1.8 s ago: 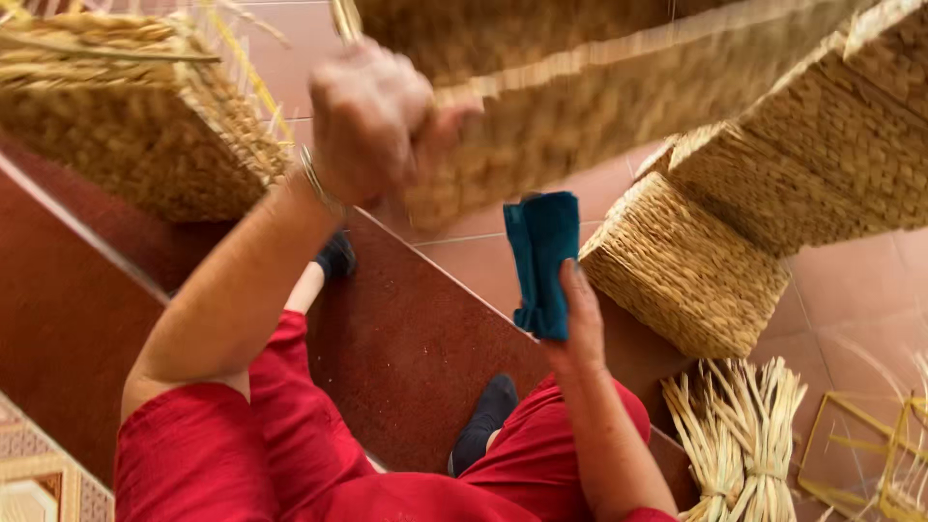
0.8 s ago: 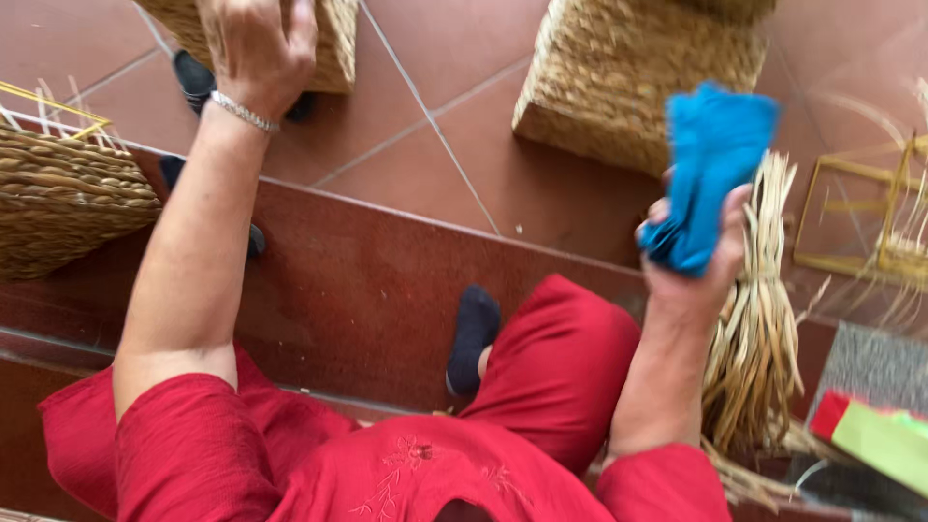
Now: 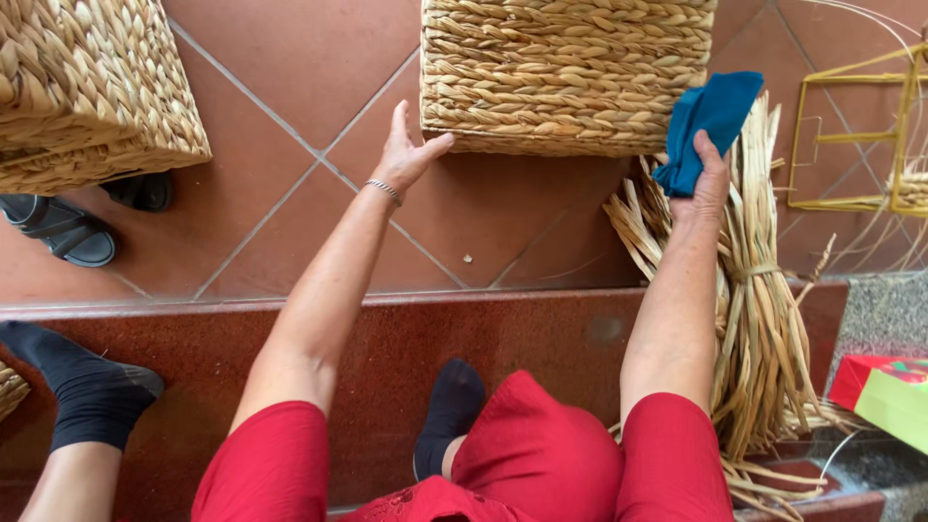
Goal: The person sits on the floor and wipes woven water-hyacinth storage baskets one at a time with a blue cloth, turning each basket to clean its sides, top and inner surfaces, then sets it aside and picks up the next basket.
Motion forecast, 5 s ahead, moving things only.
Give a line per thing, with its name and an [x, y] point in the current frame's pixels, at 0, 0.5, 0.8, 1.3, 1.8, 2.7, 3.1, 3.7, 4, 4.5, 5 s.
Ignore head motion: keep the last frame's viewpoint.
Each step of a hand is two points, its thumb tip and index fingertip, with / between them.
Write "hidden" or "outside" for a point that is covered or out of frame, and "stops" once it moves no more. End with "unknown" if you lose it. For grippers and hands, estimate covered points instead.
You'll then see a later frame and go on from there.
blue cloth: [706, 128] [677, 90] [582, 70] [202, 190] [104, 473] [111, 489] [140, 335] [192, 298] outside [280, 212] [95, 457]
woven water-hyacinth basket: [566, 73] [482, 125] [375, 262] [224, 398] [200, 422] [203, 429] [235, 413] [240, 428] [231, 422] [213, 441] [163, 437]
left hand: [468, 129]/[408, 78] [374, 134]/[333, 75] [223, 305]/[153, 287] [148, 467]/[62, 473] [44, 495]/[12, 480] outside outside outside outside outside outside
right hand: [699, 113]/[712, 93] [663, 112]/[685, 73] [573, 92]/[582, 28] [201, 211]/[184, 139] [177, 497]/[116, 466] [177, 513]/[124, 482] [195, 355]/[154, 306] [216, 341]/[223, 283] outside [294, 252]/[299, 183] [167, 472]/[103, 439]

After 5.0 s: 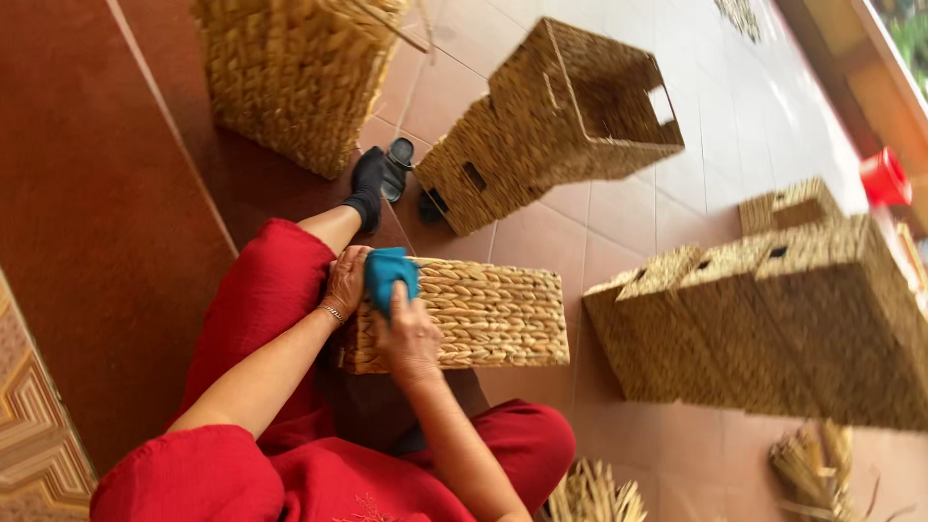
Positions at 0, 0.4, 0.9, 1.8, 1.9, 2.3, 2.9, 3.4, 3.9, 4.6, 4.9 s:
blue cloth: [390, 278] [507, 272] [570, 325] [544, 313] [503, 307] [360, 325] [543, 269] [421, 291] [504, 263] [534, 271] [604, 296]
woven water-hyacinth basket: [457, 315] [447, 307] [454, 312] [489, 323] [466, 318] [431, 327] [441, 330] [458, 333] [449, 331] [438, 339] [455, 334]
left hand: [368, 233]/[379, 236] [381, 235]/[380, 238] [376, 237]/[369, 234] [352, 284]/[345, 293] [352, 291]/[342, 298] [339, 248]/[358, 240] [380, 276]/[380, 268] [389, 272]/[406, 267] [389, 267]/[404, 263] [364, 290]/[383, 286] [381, 280]/[396, 275]
right hand: [380, 314]/[408, 281] [501, 293]/[527, 273] [564, 310]/[574, 313] [548, 342]/[569, 318] [502, 349]/[528, 320] [361, 373]/[386, 342] [531, 293]/[562, 284] [416, 342]/[438, 303] [482, 291]/[509, 281] [525, 298]/[551, 288] [603, 296]/[633, 281]

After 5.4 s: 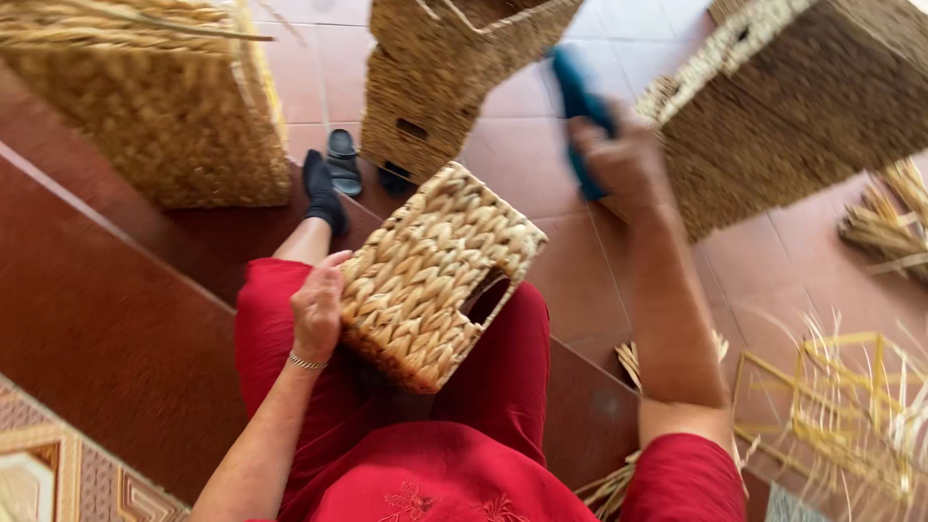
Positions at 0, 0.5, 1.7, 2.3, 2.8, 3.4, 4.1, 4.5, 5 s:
blue cloth: [580, 116] [364, 300] [406, 252] [342, 326] [439, 180] [373, 286] [408, 256] [448, 230] [444, 245]
woven water-hyacinth basket: [435, 278] [432, 281] [390, 298] [399, 286] [404, 299] [429, 287] stops
left hand: [331, 268]/[345, 257] [306, 297]/[329, 285] [287, 291]/[309, 276] [295, 290]/[315, 274] [297, 312]/[316, 293] [321, 294]/[338, 283] [321, 286]/[340, 269] stops
right hand: [585, 131]/[596, 116] [375, 344]/[379, 314] [421, 278]/[431, 268] [344, 361]/[352, 345] [461, 196]/[471, 187] [400, 318]/[397, 292] [422, 303]/[427, 269] [467, 265]/[473, 234] [450, 283]/[461, 248]

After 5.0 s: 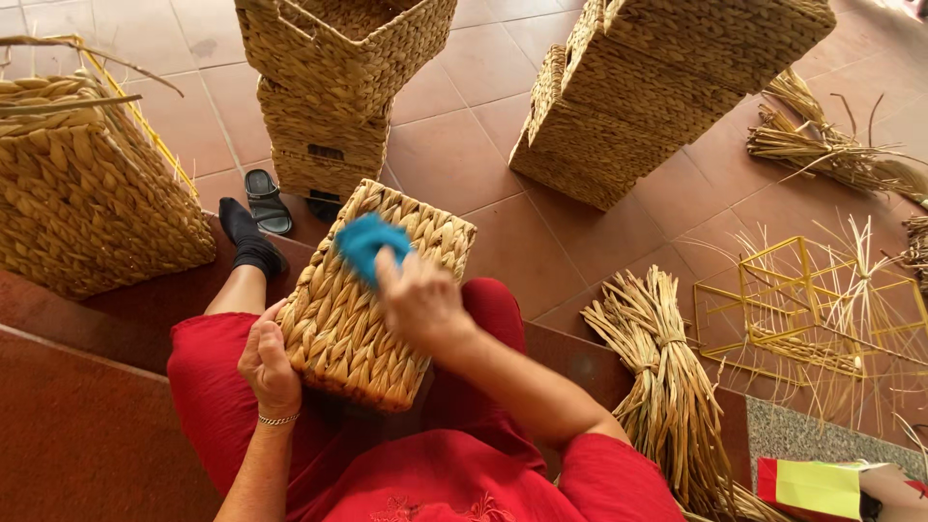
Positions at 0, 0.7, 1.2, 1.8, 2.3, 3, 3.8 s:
blue cloth: [371, 248] [466, 195] [430, 231] [352, 256] [345, 273] [394, 224] [369, 267]
woven water-hyacinth basket: [374, 297] [367, 303] [351, 338] [393, 289] [363, 278] [379, 272] [379, 304]
left hand: [264, 324]/[278, 302] [261, 339]/[275, 316] [226, 376]/[268, 342] [253, 307]/[271, 301] [256, 287]/[242, 294] [282, 295]/[236, 292] [287, 323]/[237, 316]
right hand: [387, 283]/[389, 247] [462, 198]/[473, 180] [438, 233]/[427, 229] [373, 286]/[371, 251] [366, 296]/[361, 264] [420, 244]/[402, 216] [404, 291]/[380, 266]

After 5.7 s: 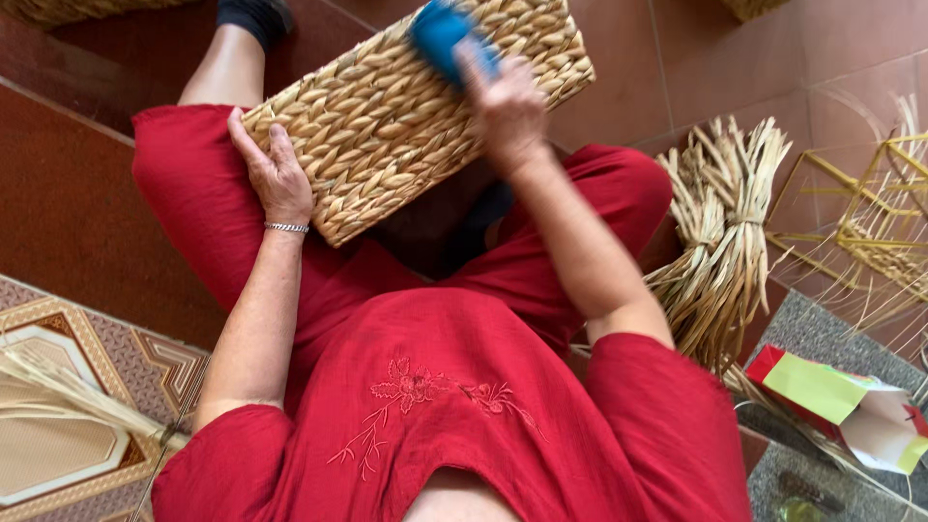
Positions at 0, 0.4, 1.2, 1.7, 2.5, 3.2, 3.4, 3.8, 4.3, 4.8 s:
blue cloth: [450, 41] [491, 24] outside [590, 37] outside [365, 76] [351, 114] outside outside outside
woven water-hyacinth basket: [420, 109] [401, 140] [405, 106] [406, 114] [509, 54] [465, 65] [457, 87] [424, 39] [415, 14] [401, 15]
left hand: [274, 121]/[231, 100] [269, 126]/[227, 104] [261, 129]/[227, 106] [254, 110]/[223, 89] [333, 61]/[357, 63] [301, 14]/[301, 0] [295, 81]/[290, 63] [280, 16]/outside [263, 7]/outside [267, 10]/outside

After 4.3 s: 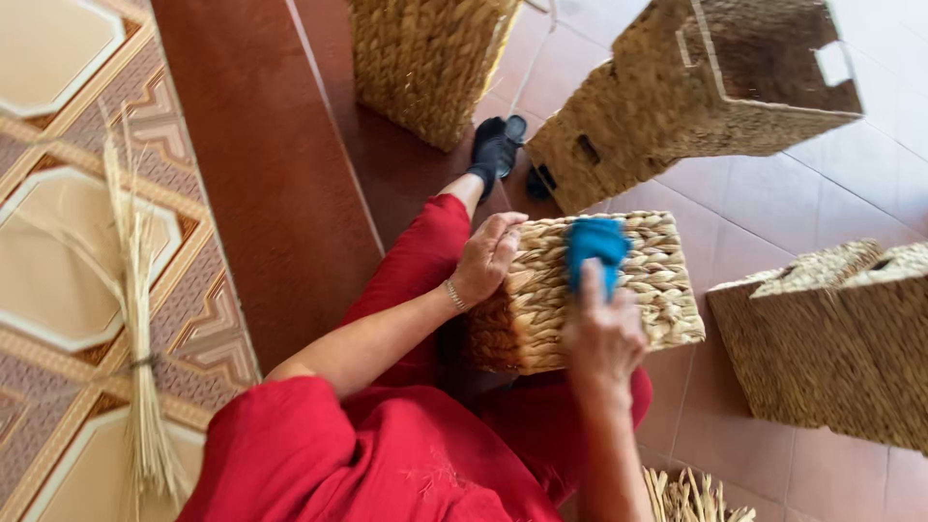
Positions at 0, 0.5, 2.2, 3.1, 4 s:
blue cloth: [594, 254] [686, 255] [622, 288] hidden [717, 402]
woven water-hyacinth basket: [580, 293] [575, 289] [555, 319] [560, 327] [568, 319]
left hand: [509, 231]/[517, 216] [511, 235]/[520, 219] [471, 261]/[488, 247] [475, 263]/[494, 251] [485, 253]/[499, 242]
right hand: [584, 298]/[604, 262] [669, 278]/[699, 256] [642, 305]/[645, 290] unknown

